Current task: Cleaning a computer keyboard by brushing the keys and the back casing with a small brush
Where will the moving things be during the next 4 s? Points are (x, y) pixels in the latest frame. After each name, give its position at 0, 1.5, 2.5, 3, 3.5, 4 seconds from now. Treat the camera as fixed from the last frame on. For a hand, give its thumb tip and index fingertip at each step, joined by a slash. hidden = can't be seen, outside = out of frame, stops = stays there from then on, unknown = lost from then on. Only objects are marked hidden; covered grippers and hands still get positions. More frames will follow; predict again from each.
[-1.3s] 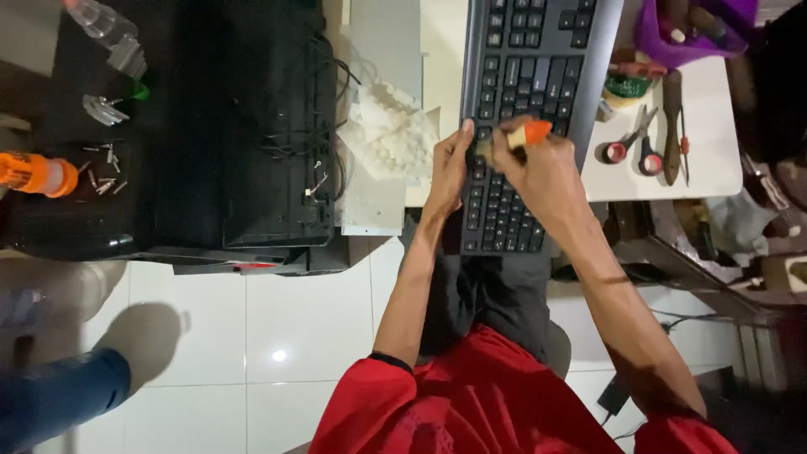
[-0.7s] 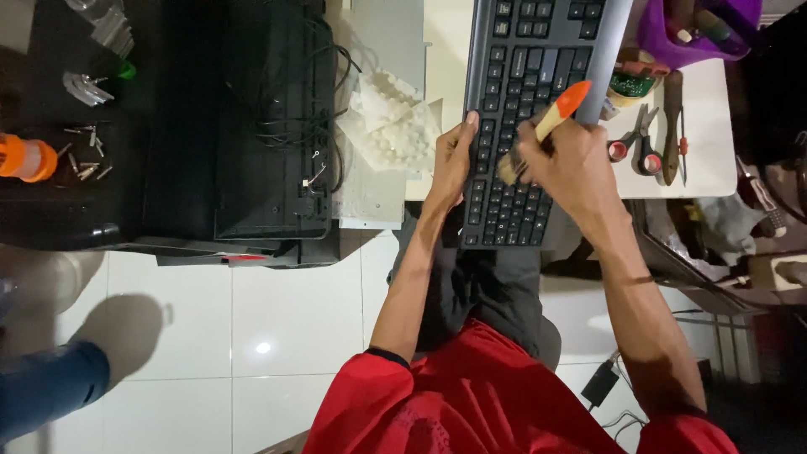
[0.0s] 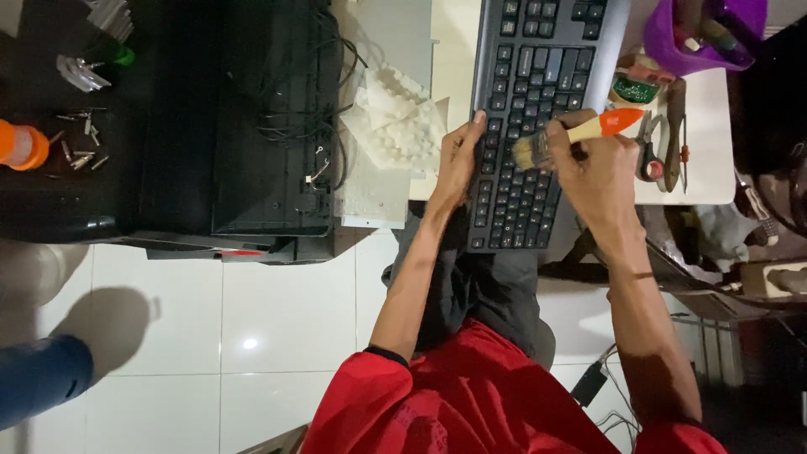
black Lenovo keyboard: (545, 86) (545, 55) (547, 60) (537, 61) (538, 66) (541, 68)
small paintbrush with orange-tipped handle: (577, 134) (535, 200) (565, 241) (578, 255) (545, 257) (545, 260)
left hand: (476, 118)/(486, 147) (481, 81)/(504, 84) (484, 85)/(495, 72) (479, 84)/(500, 82) (491, 94)/(495, 87) (491, 95)/(498, 88)
right hand: (555, 126)/(553, 128) (524, 206)/(529, 203) (552, 236)/(550, 227) (564, 251)/(563, 234) (517, 250)/(532, 237) (519, 254)/(530, 243)

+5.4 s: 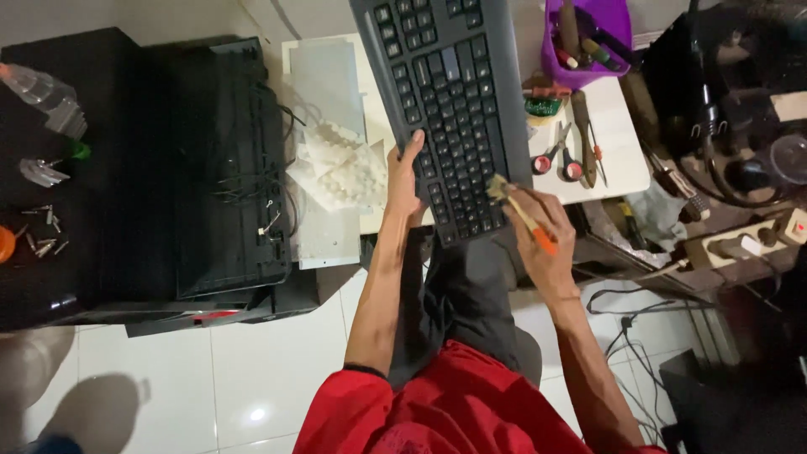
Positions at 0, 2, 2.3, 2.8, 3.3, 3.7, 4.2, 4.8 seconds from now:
black Lenovo keyboard: (448, 86) (467, 109) (459, 124) (463, 116) stops
small paintbrush with orange-tipped handle: (521, 212) hidden (596, 269) (494, 109) (499, 115) (481, 132) (479, 108) (563, 87)
left hand: (428, 126)/(418, 127) (427, 150)/(432, 153) (424, 163)/(418, 171) (435, 157)/(433, 165) (428, 159)/(428, 163) (429, 161)/(429, 167) (431, 165)/(429, 172) (421, 155)/(423, 159)

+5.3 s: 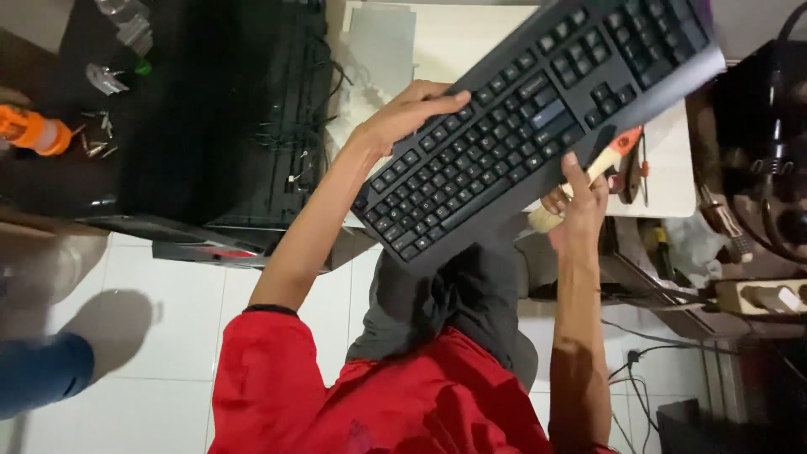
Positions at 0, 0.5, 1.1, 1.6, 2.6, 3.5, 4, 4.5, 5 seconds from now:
black Lenovo keyboard: (530, 132) (531, 186) (523, 183) (530, 184) (533, 186) (536, 195) (527, 190) (533, 184) (541, 191)
small paintbrush with orange-tipped handle: (589, 177) (561, 252) (554, 246) (553, 252) (558, 255) (547, 263) (536, 260) (434, 241) (470, 239)
crumpled white tissue: (357, 116) (357, 116) (357, 106) (377, 63) (379, 75) stops
left hand: (462, 99)/(456, 121) (397, 106)/(409, 90) (375, 109)/(372, 106) (377, 56)/(371, 43) (471, 243)/(468, 244) (449, 250)/(445, 222) (449, 248)/(442, 223) (445, 257)/(442, 260) (457, 251)/(451, 244)
right hand: (576, 161)/(576, 173) (557, 222)/(559, 246) (554, 221)/(555, 241) (552, 233)/(549, 244) (548, 228)/(542, 249) (540, 248)/(526, 238) (518, 246)/(523, 240) (420, 247)/(419, 232) (447, 235)/(455, 230)

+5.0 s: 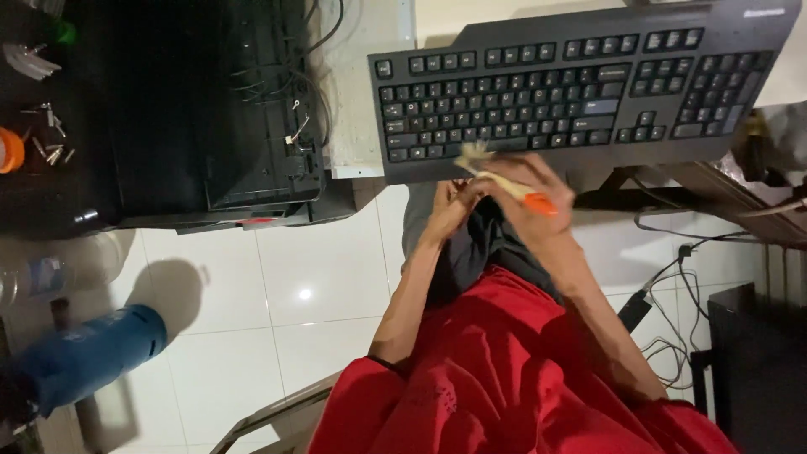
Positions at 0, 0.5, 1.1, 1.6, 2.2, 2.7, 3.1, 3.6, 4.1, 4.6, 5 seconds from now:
black Lenovo keyboard: (577, 101) (573, 100) (572, 98) (576, 93) (564, 93) (566, 93) (573, 85) (575, 90) (571, 95) (564, 88) (563, 85)
small paintbrush with orange-tipped handle: (507, 184) (483, 190) (515, 194) (504, 177) (506, 176) (468, 179) (455, 166) (453, 176) (485, 183) (497, 182) (474, 178)
left hand: (482, 186)/(475, 178) (472, 194)/(473, 195) (484, 182)/(468, 158) (486, 177)/(484, 172) (479, 175)/(472, 163) (475, 178)/(469, 168) (466, 188)/(469, 164) (480, 177)/(477, 157) (481, 170)/(483, 175) (489, 164)/(485, 155) (478, 168)/(484, 167)
right hand: (478, 182)/(488, 176) (466, 193)/(469, 177) (514, 204)/(499, 170) (506, 178)/(504, 168) (513, 188)/(499, 165) (469, 186)/(463, 170) (462, 169)/(451, 152) (458, 188)/(441, 154) (486, 179)/(466, 169) (486, 189)/(481, 170) (477, 191)/(461, 163)

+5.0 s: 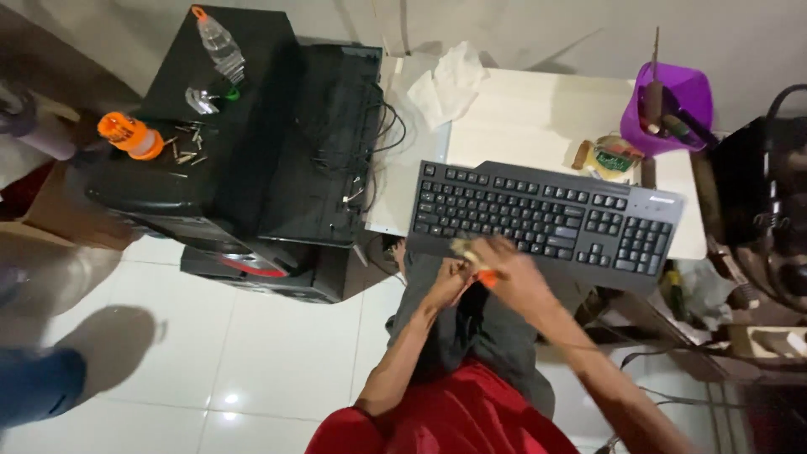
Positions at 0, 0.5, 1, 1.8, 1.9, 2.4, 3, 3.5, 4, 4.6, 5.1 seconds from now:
small paintbrush with orange-tipped handle: (474, 261) (455, 248) (423, 247) (446, 249) (472, 256) (424, 252) (483, 264) (632, 294) (588, 302) (580, 288) (547, 270)
left hand: (470, 269)/(474, 270) (468, 269)/(471, 268) (477, 272)/(474, 263) (471, 277)/(471, 265) (472, 277)/(472, 263) (452, 254)/(446, 232) (460, 273)/(462, 267) (479, 269)/(476, 247) (478, 271)/(477, 250) (485, 270)/(479, 245) (479, 271)/(465, 253)
right hand: (474, 273)/(467, 247) (455, 253)/(455, 243) (425, 249)/(427, 243) (450, 254)/(452, 247) (473, 258)/(476, 252) (445, 261)/(447, 247) (482, 273)/(487, 253) (629, 296)/(634, 290) (575, 300)/(584, 300) (564, 285)/(565, 268) (533, 270)/(535, 257)

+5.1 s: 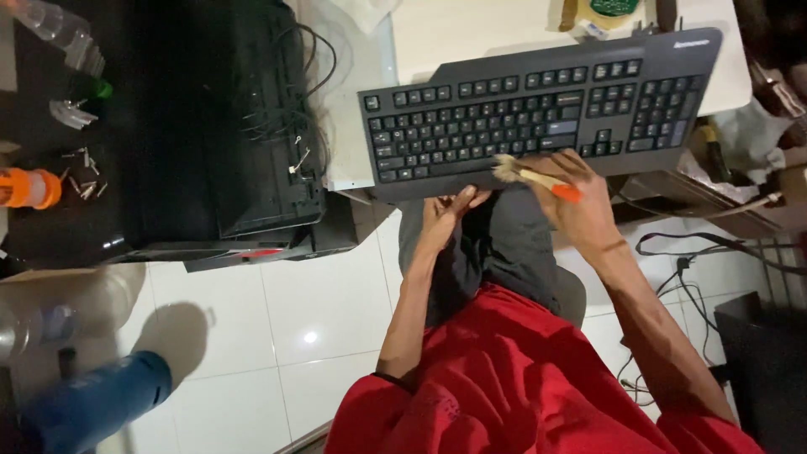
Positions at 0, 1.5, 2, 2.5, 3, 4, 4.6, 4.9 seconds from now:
black Lenovo keyboard: (540, 120) (539, 119) (556, 117) (543, 115) (548, 116) (556, 117) (552, 115) (544, 118)
small paintbrush with orange-tipped handle: (537, 179) (460, 178) (446, 184) (572, 159) (555, 152) (460, 170) (595, 139) (507, 151)
left hand: (471, 194)/(453, 176) (475, 199)/(454, 172) (474, 198)/(467, 199) (474, 192)/(464, 175) (472, 202)/(461, 176) (480, 197)/(469, 174) (478, 195)/(481, 196) (478, 198)/(460, 176)
right hand: (521, 183)/(519, 169) (455, 192)/(453, 156) (451, 199)/(441, 182) (563, 165)/(550, 148) (543, 152)/(526, 145) (454, 179)/(438, 157) (568, 137)/(563, 124) (495, 145)/(482, 142)

